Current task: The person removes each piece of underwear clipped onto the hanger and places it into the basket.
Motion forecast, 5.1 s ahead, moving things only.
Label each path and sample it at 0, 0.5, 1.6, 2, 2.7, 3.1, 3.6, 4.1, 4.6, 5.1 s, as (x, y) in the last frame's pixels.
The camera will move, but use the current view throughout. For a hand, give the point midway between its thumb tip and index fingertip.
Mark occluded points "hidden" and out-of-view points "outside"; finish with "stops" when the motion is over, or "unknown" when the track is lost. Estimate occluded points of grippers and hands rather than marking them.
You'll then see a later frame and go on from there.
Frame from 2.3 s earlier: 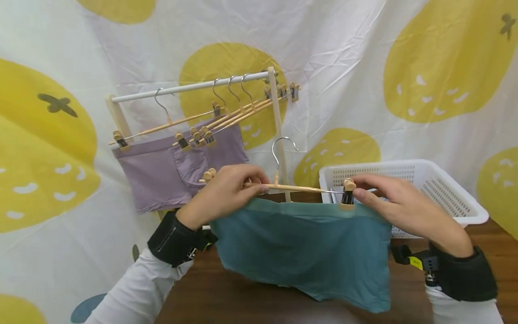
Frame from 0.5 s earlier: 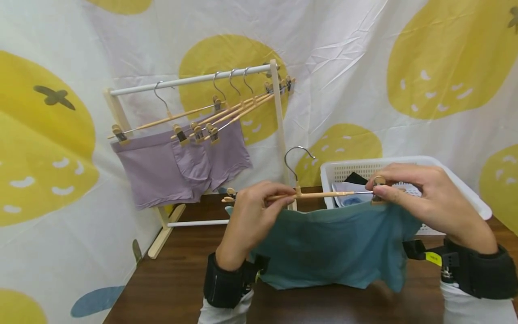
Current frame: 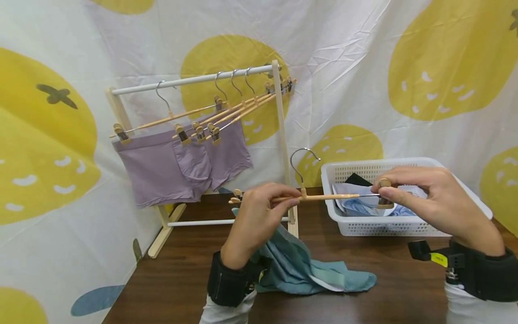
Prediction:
teal boxer briefs: (298, 268) (295, 269) (302, 270) (293, 254) (295, 257) (294, 262) (289, 275) stops
wooden clip hanger: (304, 197) (307, 196) (342, 199) (359, 192) (363, 196) (364, 196) (362, 196) (357, 196) (336, 205) (325, 209)
left hand: (293, 196) (295, 196) (312, 196) (280, 175) (292, 191) (291, 193) (290, 194) (285, 182) (305, 191) (315, 208)
right hand: (364, 190) (358, 183) (328, 199) (343, 194) (348, 197) (348, 198) (346, 198) (342, 200) (325, 201) (317, 204)

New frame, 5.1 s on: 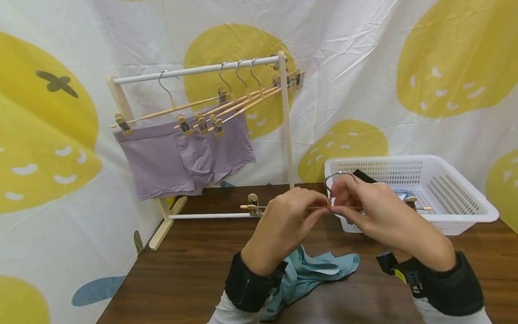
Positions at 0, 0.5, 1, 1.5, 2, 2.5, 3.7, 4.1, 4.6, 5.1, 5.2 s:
teal boxer briefs: (303, 274) (303, 274) (303, 274) (274, 284) (281, 293) (308, 270) (398, 159) (407, 171) (404, 187) (399, 187) (399, 187)
wooden clip hanger: (330, 206) (305, 193) (274, 182) (275, 182) (274, 182) stops
left hand: (320, 204) (296, 192) (271, 182) (271, 182) (271, 183) (270, 183) (263, 181) (265, 181) stops
right hand: (323, 201) (321, 205) (282, 228) (267, 264) (278, 277) (300, 245) (409, 145) (414, 152) (415, 161) (407, 155) (404, 153)

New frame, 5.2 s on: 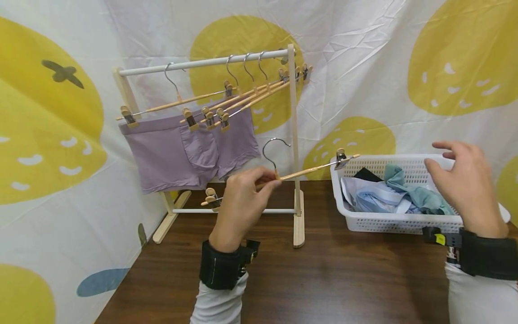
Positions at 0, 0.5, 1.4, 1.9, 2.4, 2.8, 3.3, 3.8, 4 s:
wooden clip hanger: (278, 178) (273, 176) (203, 124) (160, 108) (174, 107) (196, 97) (218, 91) (221, 98) (219, 99)
left hand: (275, 179) (269, 177) (204, 127) (165, 108) (175, 109) (196, 100) (216, 97) (216, 106) (213, 103)
right hand: (414, 152) (398, 157) (388, 163) (391, 164) (392, 165) (389, 167) (384, 172) stops

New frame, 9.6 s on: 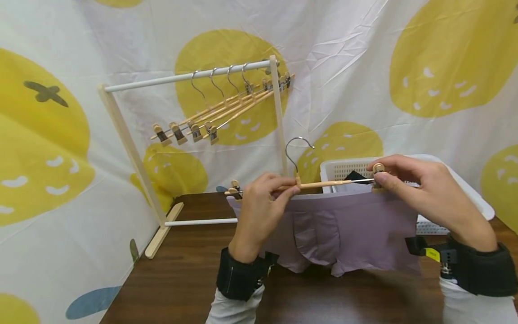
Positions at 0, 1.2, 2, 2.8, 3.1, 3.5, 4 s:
purple boxer briefs: (330, 230) (290, 275) (293, 277) (288, 262) (291, 262) (296, 271) (298, 273)
wooden clip hanger: (299, 185) (303, 188) (320, 197) (356, 188) (360, 189) stops
left hand: (292, 184) (296, 187) (308, 195) (275, 171) (286, 184) (291, 192) (290, 191)
right hand: (360, 173) (363, 173) (312, 194) (338, 190) (344, 189) stops

